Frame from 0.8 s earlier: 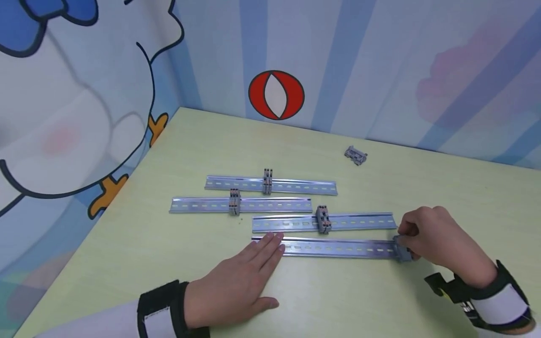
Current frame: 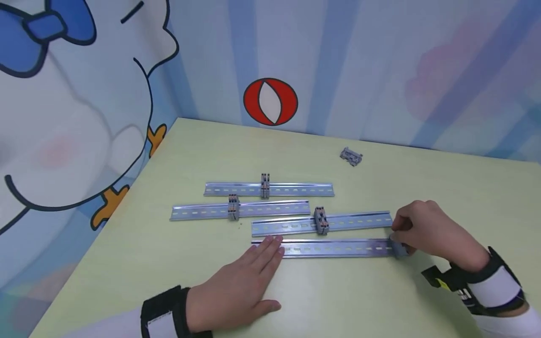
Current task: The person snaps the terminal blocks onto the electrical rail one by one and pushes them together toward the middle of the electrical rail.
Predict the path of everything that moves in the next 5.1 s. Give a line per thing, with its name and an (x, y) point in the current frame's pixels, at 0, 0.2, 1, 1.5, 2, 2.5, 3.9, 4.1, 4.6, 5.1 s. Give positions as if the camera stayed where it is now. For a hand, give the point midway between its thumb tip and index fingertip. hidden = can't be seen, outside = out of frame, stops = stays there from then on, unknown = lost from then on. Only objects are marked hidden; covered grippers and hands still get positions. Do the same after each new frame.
gray terminal block: (398, 246) (397, 245) (379, 244) (347, 250) (325, 254) (320, 254) (314, 253) stops
slotted metal rail: (328, 249) (328, 249) (328, 249) (330, 253) (332, 259) stops
right hand: (380, 231) (383, 234) (374, 232) (344, 237) (323, 242) (318, 242) (351, 165) (347, 160) (342, 159) (341, 161)

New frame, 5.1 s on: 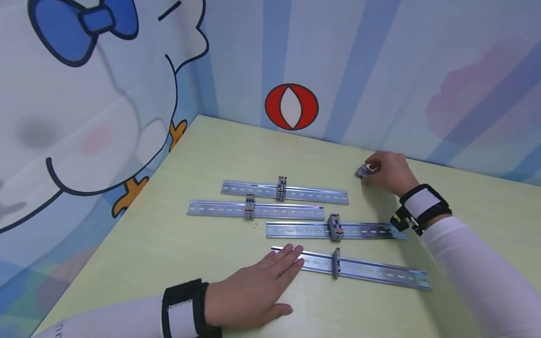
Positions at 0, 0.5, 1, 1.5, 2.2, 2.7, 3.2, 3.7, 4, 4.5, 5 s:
gray terminal block: (369, 169) (383, 174) (400, 200) (419, 257) (419, 259) (417, 259) (417, 258) (416, 258) (414, 257) (413, 257) (387, 255)
slotted metal rail: (348, 269) (347, 268) (344, 261) (344, 259) stops
right hand: (357, 170) (374, 175) (389, 200) (403, 247) (403, 250) (401, 250) (400, 249) (395, 247) (400, 242) (403, 245) (381, 244)

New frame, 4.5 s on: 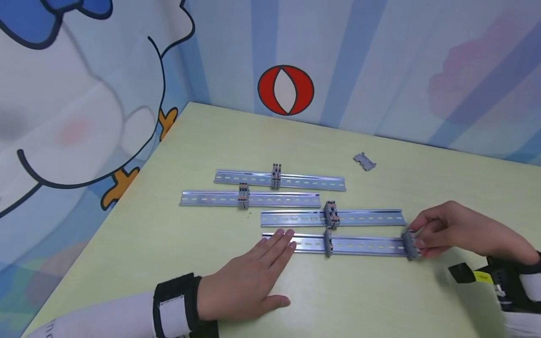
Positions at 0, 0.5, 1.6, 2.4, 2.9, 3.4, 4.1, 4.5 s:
gray terminal block: (411, 244) (384, 243) (338, 242) stops
right hand: (401, 233) (378, 232) (336, 232) (328, 236) (328, 236) (334, 232) (349, 195) (357, 169)

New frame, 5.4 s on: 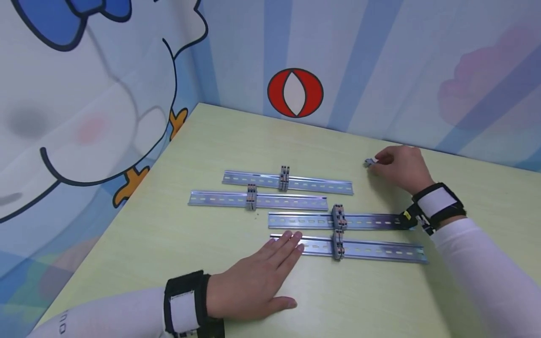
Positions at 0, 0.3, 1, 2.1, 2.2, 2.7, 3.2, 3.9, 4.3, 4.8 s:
gray terminal block: (370, 162) (387, 161) (422, 204) (439, 259) (436, 260) (427, 251) stops
right hand: (365, 164) (378, 158) (407, 196) (426, 248) (424, 248) (414, 243) (411, 242) (416, 236) stops

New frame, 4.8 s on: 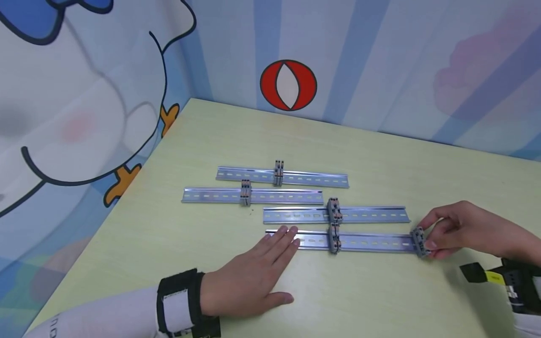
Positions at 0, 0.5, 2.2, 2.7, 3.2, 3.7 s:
gray terminal block: (420, 241) (407, 241) (359, 239) (352, 239) (341, 239) hidden
right hand: (410, 232) (401, 233) (355, 230) (347, 230) (338, 230) unknown

